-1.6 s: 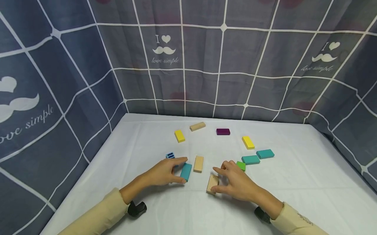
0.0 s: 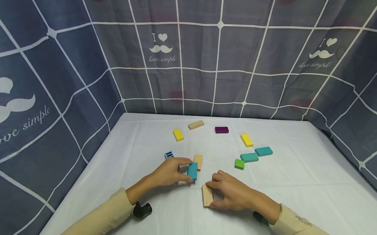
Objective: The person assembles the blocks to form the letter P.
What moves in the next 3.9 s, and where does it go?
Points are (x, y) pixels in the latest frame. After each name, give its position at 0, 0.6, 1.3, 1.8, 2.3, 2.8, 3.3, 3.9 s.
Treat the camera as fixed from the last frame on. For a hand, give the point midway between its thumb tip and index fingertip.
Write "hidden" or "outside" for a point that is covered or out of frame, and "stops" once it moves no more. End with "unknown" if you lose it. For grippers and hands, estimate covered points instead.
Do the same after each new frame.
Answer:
teal blue block: (193, 172) (202, 175) (204, 176) stops
left hand: (192, 174) (202, 177) stops

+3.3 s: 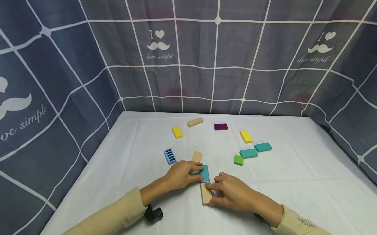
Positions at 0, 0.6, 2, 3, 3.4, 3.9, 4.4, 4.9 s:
left hand: (203, 175) (203, 175) (194, 159) (202, 158) (201, 159) (200, 158) (199, 158) (198, 154)
right hand: (205, 197) (205, 197) (204, 187) stops

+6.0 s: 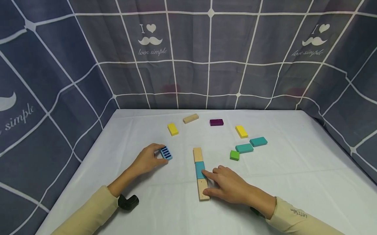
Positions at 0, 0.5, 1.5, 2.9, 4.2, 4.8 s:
blue striped block: (166, 153) (181, 139) (196, 141) stops
yellow block: (173, 129) (173, 129) (173, 129) (173, 129) (174, 128) (189, 126)
left hand: (164, 155) (179, 141) (195, 142) (195, 141) (171, 129) (186, 127)

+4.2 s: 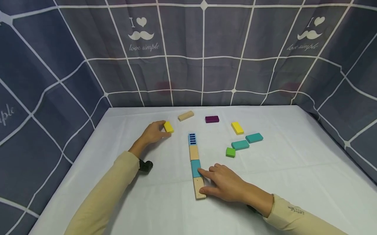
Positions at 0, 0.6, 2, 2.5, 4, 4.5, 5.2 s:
yellow block: (168, 127) (183, 124) (190, 128) stops
left hand: (165, 128) (181, 125) (188, 127) (188, 127) (194, 150) stops

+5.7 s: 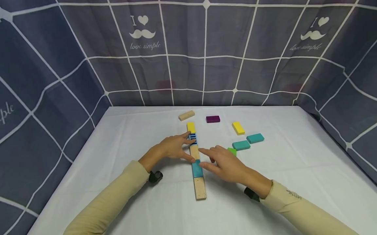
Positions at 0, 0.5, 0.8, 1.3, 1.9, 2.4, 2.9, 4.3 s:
narrow plain wooden block: (187, 116) (187, 116) (184, 117) (184, 116) (185, 117) (192, 116) (195, 118) (201, 120)
right hand: (198, 159) (189, 117) (183, 113) (183, 116) (185, 117) (192, 117) (196, 118) (202, 119)

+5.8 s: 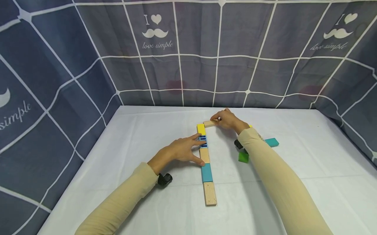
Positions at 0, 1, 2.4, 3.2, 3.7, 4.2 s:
teal green block: hidden (254, 155) (262, 158) (267, 157) stops
right hand: (213, 122) (227, 120) (229, 124) (231, 123) (248, 128) (251, 130)

